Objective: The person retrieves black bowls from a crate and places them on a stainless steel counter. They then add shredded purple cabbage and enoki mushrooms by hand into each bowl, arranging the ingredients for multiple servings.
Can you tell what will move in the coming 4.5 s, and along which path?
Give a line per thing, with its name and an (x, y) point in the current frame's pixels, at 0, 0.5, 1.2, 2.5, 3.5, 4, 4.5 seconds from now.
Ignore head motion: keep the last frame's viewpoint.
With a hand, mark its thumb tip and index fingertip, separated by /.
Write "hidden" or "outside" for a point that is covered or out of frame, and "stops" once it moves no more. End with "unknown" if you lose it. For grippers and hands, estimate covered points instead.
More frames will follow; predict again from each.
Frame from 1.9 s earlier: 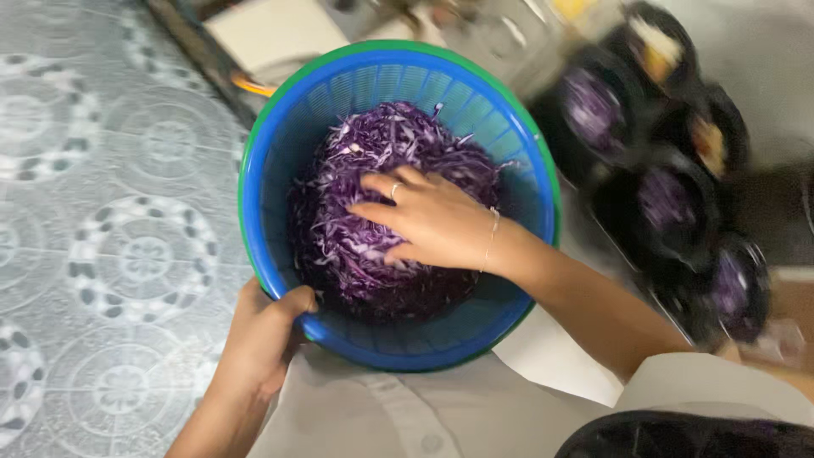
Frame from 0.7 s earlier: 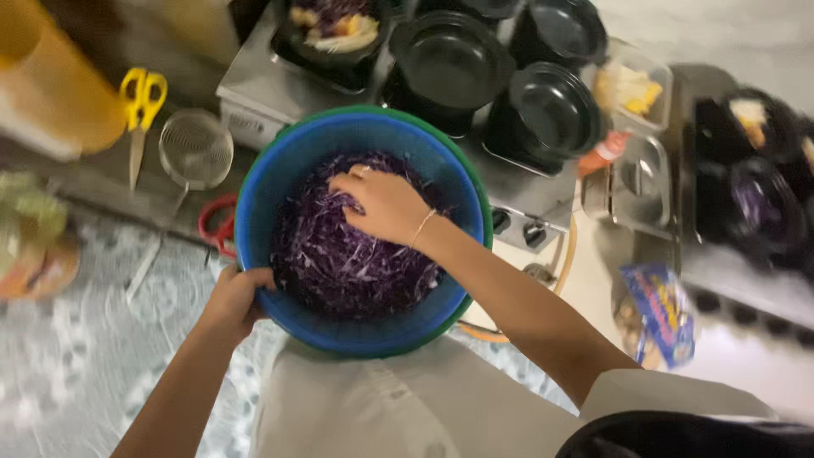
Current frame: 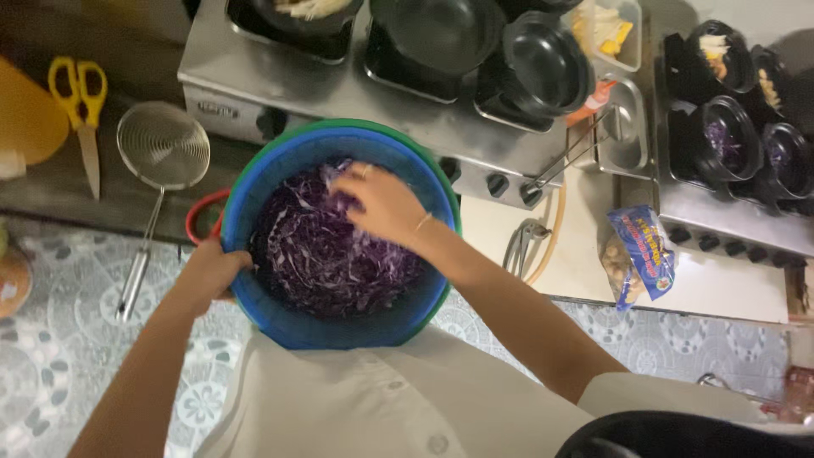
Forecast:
blue colander of purple cabbage nested in a green basin: (338, 235) (319, 243) stops
left hand: (249, 261)/(245, 253) (230, 214)/(204, 195) (267, 205)/(220, 158) (252, 200)/(208, 156) stops
right hand: (349, 212)/(333, 195) (334, 246)/(312, 221) (335, 239)/(310, 225) outside (562, 31)/(564, 8) (416, 36)/(403, 12) outside

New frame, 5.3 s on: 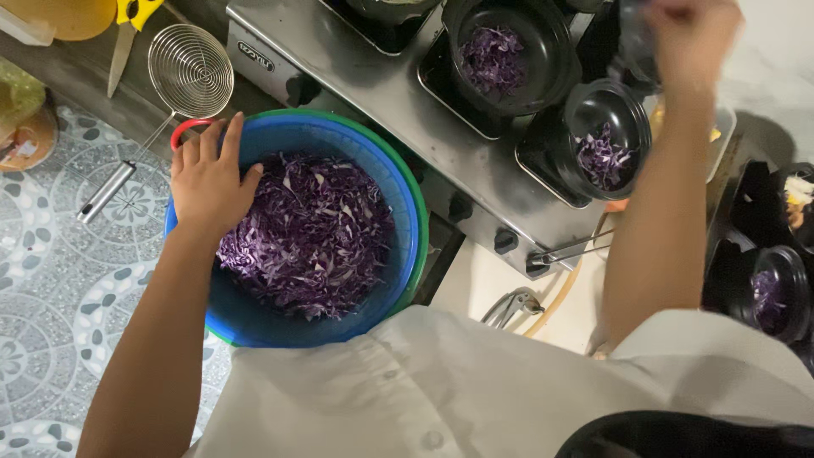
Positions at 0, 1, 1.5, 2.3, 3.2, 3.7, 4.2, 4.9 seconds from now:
black two-handled bowl: (605, 140) (605, 140) (605, 140) (605, 140) (594, 145) (588, 144) stops
handful of shredded purple cabbage: hidden (315, 234) (358, 220) (628, 123) (595, 156) stops
left hand: (261, 168)/(235, 113) (245, 179)/(225, 119) (241, 179)/(221, 119) (234, 181)/(212, 120) (252, 181)/(246, 147) (311, 166)/(319, 137) (336, 201)/(348, 180) (345, 210)/(355, 175)
right hand: (642, 19)/(658, 4) (317, 251)/(308, 233) (354, 216)/(350, 191) (620, 116)/(636, 104) (619, 160)/(644, 154) (620, 155)/(639, 156) (635, 157)/(625, 157) (399, 228)/(397, 184)

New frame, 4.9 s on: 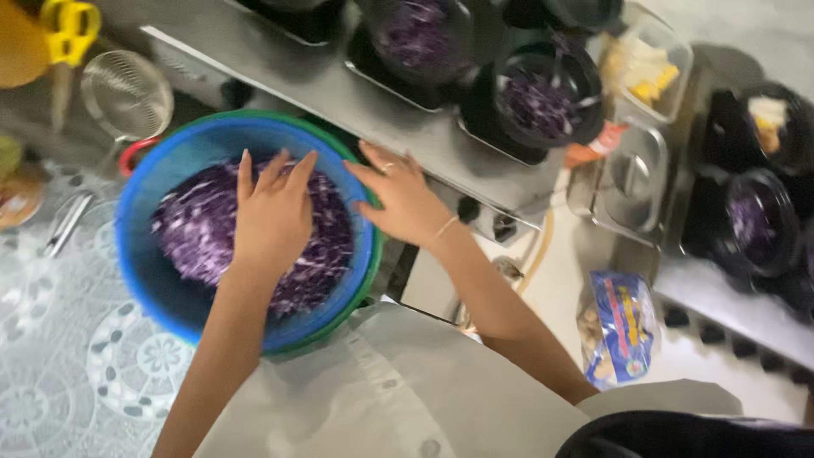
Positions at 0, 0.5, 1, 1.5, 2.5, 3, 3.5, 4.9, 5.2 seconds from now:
left hand: (304, 196)/(307, 159) (36, 426)/outside outside outside outside outside outside outside outside
right hand: (364, 208)/(355, 165) (21, 382)/outside outside outside outside unknown

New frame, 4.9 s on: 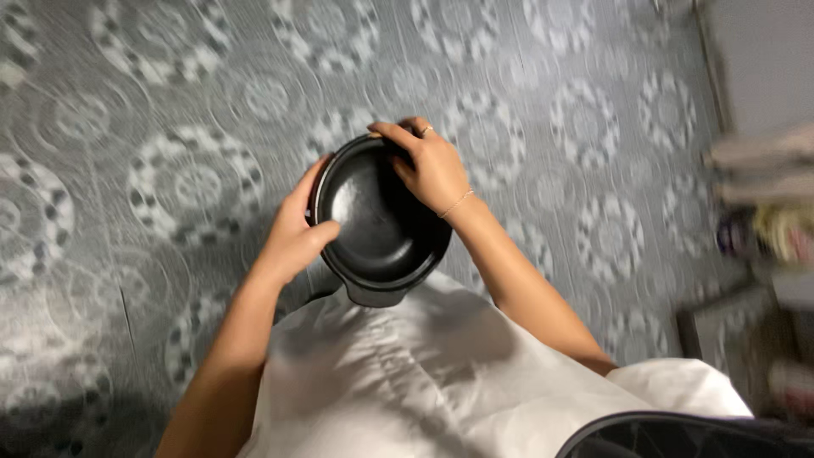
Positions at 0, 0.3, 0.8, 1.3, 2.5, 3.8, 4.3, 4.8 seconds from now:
black bowl with chipped rim: (380, 214) outside outside (416, 24) outside hidden hidden hidden
left hand: (333, 225)/(328, 156) outside outside outside outside outside outside outside
right hand: (398, 162)/(373, 123) outside outside (378, 79)/(408, 95) outside unknown

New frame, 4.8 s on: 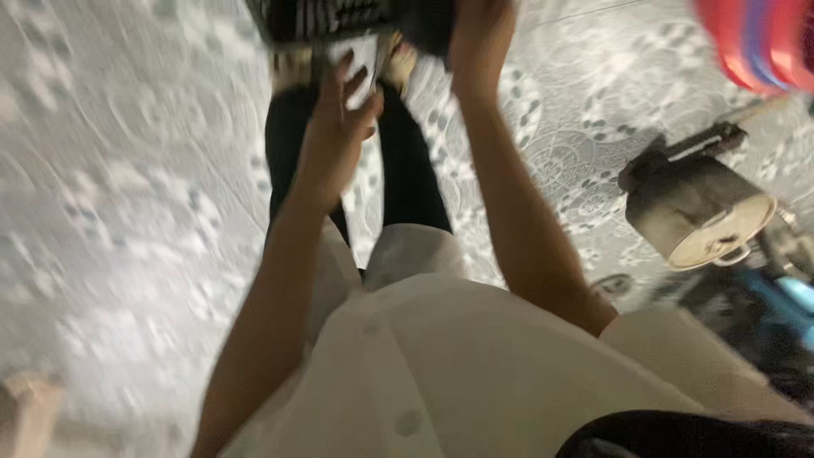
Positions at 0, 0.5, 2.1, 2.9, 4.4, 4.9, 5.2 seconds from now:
black two-handled bowl: (430, 23) (508, 402) outside outside outside outside outside
left hand: (382, 97)/(351, 48) (444, 375)/(487, 312) outside outside outside outside outside
right hand: outside/(471, 10) (458, 428)/(468, 422) outside outside unknown

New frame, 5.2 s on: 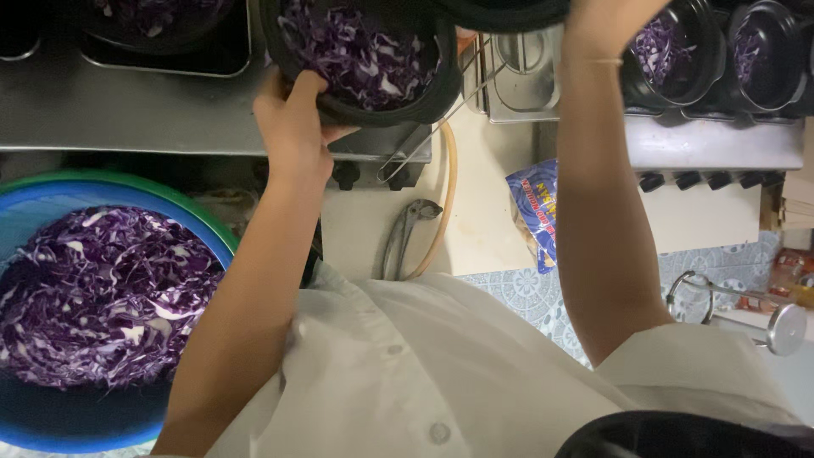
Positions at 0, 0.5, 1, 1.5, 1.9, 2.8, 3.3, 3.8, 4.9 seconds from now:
black two-handled bowl: hidden (585, 85) (594, 117) (581, 125) (560, 133) hidden hidden (582, 79) (392, 222)
black two-handled bowl: (360, 48) (348, 49) (336, 40) (338, 43) (338, 40) (370, 33) (370, 33) hidden hidden
handful of shredded purple cabbage: (356, 53) (344, 52) (334, 45) (335, 47) (333, 38) (373, 32) (373, 32) hidden hidden
left hand: (319, 79)/(314, 55) (307, 78)/(303, 63) (295, 59)/(285, 38) (294, 65)/(262, 57) (303, 52)/(289, 50) outside/(377, 7) (369, 8)/(359, 23) (427, 43)/(420, 44) (336, 268)/(308, 217)

